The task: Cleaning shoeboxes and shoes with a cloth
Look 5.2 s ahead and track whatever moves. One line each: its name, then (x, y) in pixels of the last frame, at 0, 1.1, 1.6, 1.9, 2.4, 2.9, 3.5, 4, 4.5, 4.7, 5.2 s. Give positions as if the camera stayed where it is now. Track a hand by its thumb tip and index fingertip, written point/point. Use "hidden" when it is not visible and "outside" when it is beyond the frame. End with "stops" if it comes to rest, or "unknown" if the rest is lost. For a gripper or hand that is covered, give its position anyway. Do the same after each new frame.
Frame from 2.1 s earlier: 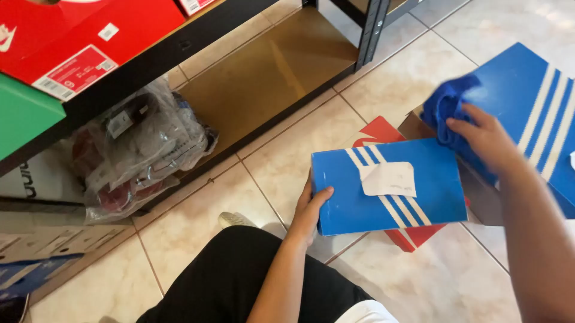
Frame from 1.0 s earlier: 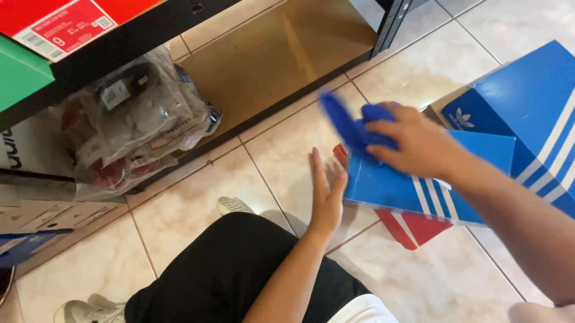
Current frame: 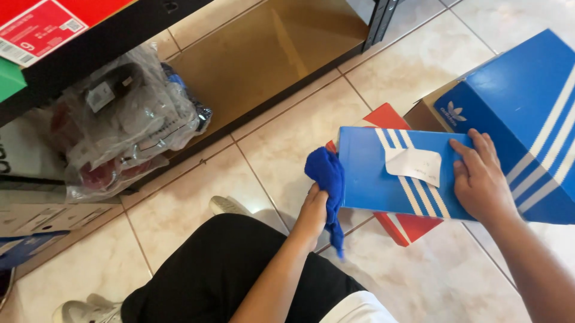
blue cleaning cloth: (327, 184) (346, 158) (307, 166) (325, 170) (451, 226) (448, 224) (395, 224) (425, 263) (483, 242) (463, 226) (452, 227)
small blue Adidas shoebox: (409, 173) (452, 186) (436, 212) (429, 223) (437, 241) (409, 216) (410, 210) (403, 215) (407, 181) (394, 165) (376, 162)
left hand: (324, 195)/(338, 188) (337, 170)/(315, 138) (279, 168)/(275, 143) (303, 165)/(300, 141) (449, 277)/(446, 210) (349, 227)/(340, 207) (334, 219)/(330, 202) (332, 231)/(328, 202) (303, 193)/(321, 185) (308, 168)/(318, 194) (308, 169)/(301, 153)
right hand: (455, 164)/(454, 141) (554, 181)/outside outside/(563, 230) (551, 267)/(532, 277) (428, 278)/(474, 191) (431, 257)/(456, 209) (376, 258)/(375, 234) (456, 278)/(437, 250) (484, 225)/(496, 192) (459, 191)/(470, 178) (445, 178)/(449, 180)

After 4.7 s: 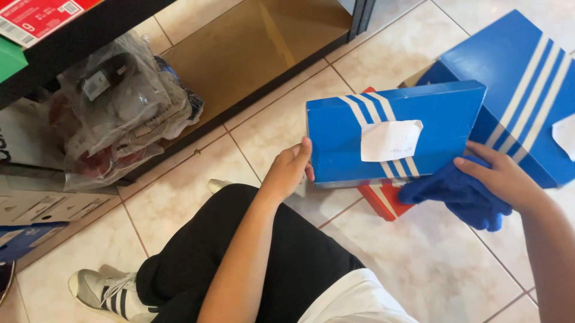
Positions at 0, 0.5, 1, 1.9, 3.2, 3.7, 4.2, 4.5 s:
blue cleaning cloth: (460, 193) (449, 194) (451, 204) (419, 208) (289, 122) (301, 184) (297, 180) (281, 172)
small blue Adidas shoebox: (391, 135) (375, 135) (371, 148) (367, 129) (280, 48) (289, 116) (302, 110) (286, 89)
left hand: (306, 138)/(317, 165) (308, 143)/(300, 130) (302, 140)/(289, 129) (294, 106)/(274, 110) (253, 56)/(240, 70) (251, 117)/(222, 99) (265, 116)/(245, 94) (248, 107)/(228, 89)
right hand: (455, 158)/(467, 147) (442, 146)/(446, 150) (439, 152)/(445, 155) (420, 153)/(437, 158) (286, 80)/(302, 89) (304, 155)/(322, 148) (305, 150)/(327, 152) (279, 139)/(302, 133)

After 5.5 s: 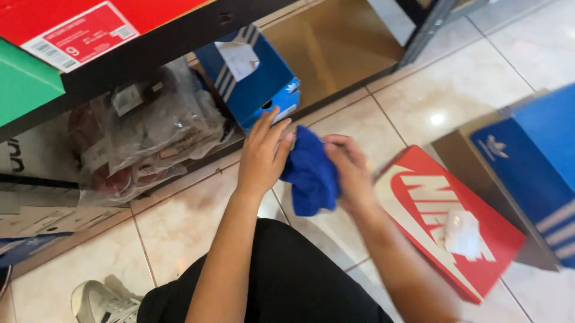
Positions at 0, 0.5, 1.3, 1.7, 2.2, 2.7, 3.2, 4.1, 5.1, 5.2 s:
blue cleaning cloth: (311, 172) (434, 198) (390, 148) (457, 204) (402, 197) (483, 244) outside (384, 187) (362, 167) (368, 163)
red Nike shoebox with paper note: (447, 222) (436, 213) (413, 217) (419, 212) (437, 218) (418, 214) (425, 214) (424, 199) (411, 201) (412, 198)
left hand: (292, 136)/(292, 118) (383, 166)/(369, 169) (370, 167)/(365, 166) (372, 168)/(366, 167) (365, 175)/(365, 174) (375, 170)/(373, 167) (370, 170)/(367, 165) (374, 142)/(373, 149) (340, 161)/(346, 151) (341, 167)/(349, 144)
right hand: (328, 145)/(326, 138) (425, 209)/(446, 177) (387, 149)/(394, 138) (465, 197)/(467, 199) (375, 226)/(375, 204) (462, 270)/(495, 262) (482, 307)/(466, 303) (462, 207)/(471, 191) (451, 206)/(461, 191) (451, 205)/(463, 193)

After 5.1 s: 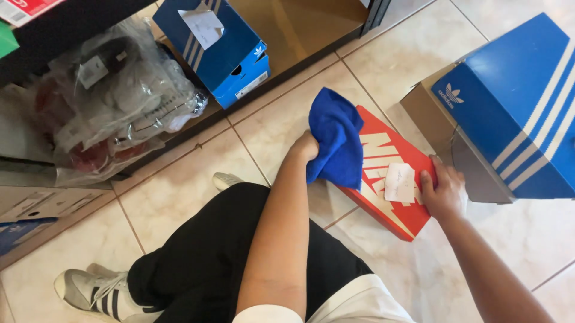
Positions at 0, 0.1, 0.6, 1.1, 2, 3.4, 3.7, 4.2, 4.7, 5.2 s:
blue cleaning cloth: (336, 139) (342, 135) (349, 128) (314, 132) (387, 109) (437, 165) (368, 113) (412, 149) (319, 88) (316, 171)
red Nike shoebox with paper note: (388, 172) (389, 169) (384, 168) (380, 162) (385, 147) (364, 159) (374, 166) (364, 158) (379, 163) (384, 168)
left hand: (313, 134)/(320, 124) (315, 140)/(322, 117) (315, 129)/(318, 108) (304, 135)/(307, 137) (392, 145)/(391, 116) (440, 194)/(456, 176) (374, 116)/(371, 91) (405, 166)/(415, 149) (293, 67)/(301, 68) (324, 149)/(313, 137)
right hand: (424, 173)/(434, 157) (424, 172)/(437, 159) (416, 172)/(428, 159) (418, 171)/(431, 157) (411, 206)/(437, 183) (412, 213)/(408, 209) (415, 208)/(415, 207) (411, 203)/(407, 198) (426, 201)/(429, 189) (425, 194)/(432, 181)

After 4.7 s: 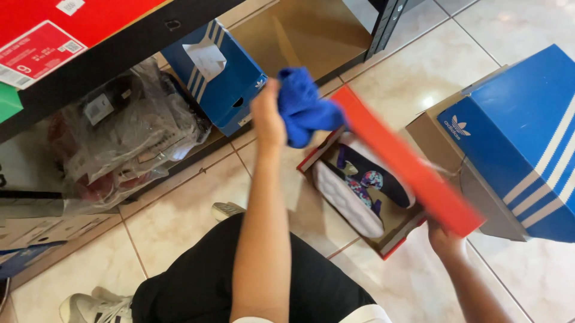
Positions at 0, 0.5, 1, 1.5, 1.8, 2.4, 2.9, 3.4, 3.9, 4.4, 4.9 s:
blue cleaning cloth: (304, 108) (311, 186) (297, 165) (264, 142) (264, 137) (266, 145) (274, 141) (267, 122) (264, 149) stops
small blue Adidas shoebox: (216, 76) (216, 76) (216, 76) (227, 68) (228, 72) (237, 73) (248, 48) (243, 35) (246, 53) (247, 60) (247, 63)
red Nike shoebox with paper note: (377, 175) (381, 181) (388, 168) (358, 80) (332, 53) (320, 45) (321, 40) (306, 100) (281, 106) (275, 108) (271, 108)
left hand: (277, 87)/(287, 87) (318, 164)/(308, 152) (308, 134)/(310, 134) (231, 123)/(256, 127) (226, 124)/(247, 119) (226, 126)/(251, 122) (227, 116)/(255, 112) (229, 100)/(241, 96) (255, 123)/(243, 131) (250, 122)/(228, 115) (254, 126)/(231, 119)
right hand: (428, 215)/(431, 202) (424, 209)/(432, 194) (430, 206)/(438, 192) (396, 121)/(403, 116) (358, 75)/(374, 70) (337, 62)/(361, 55) (315, 66)/(352, 64) (313, 73)/(325, 77) (295, 87)/(296, 68) (287, 84)/(294, 72) (289, 90)/(295, 66)

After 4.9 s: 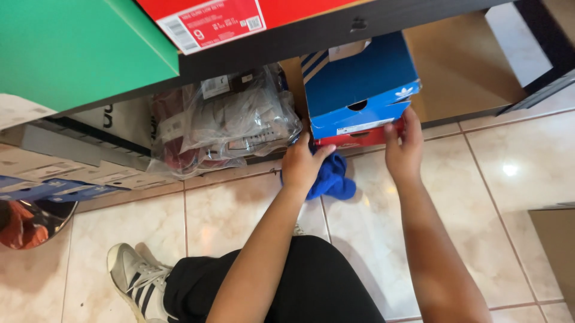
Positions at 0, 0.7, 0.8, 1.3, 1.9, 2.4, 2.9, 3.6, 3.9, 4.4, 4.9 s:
blue cleaning cloth: (331, 178) outside outside (457, 290) outside (553, 269) (539, 274) outside outside outside outside
small blue Adidas shoebox: (359, 88) (359, 109) stops
red Nike shoebox with paper note: (359, 137) (471, 185) stops
left hand: (334, 148)/(312, 131) outside outside (468, 309)/(479, 289) outside outside outside outside outside outside outside
right hand: (387, 126)/(404, 105) outside outside outside outside outside outside outside outside outside outside

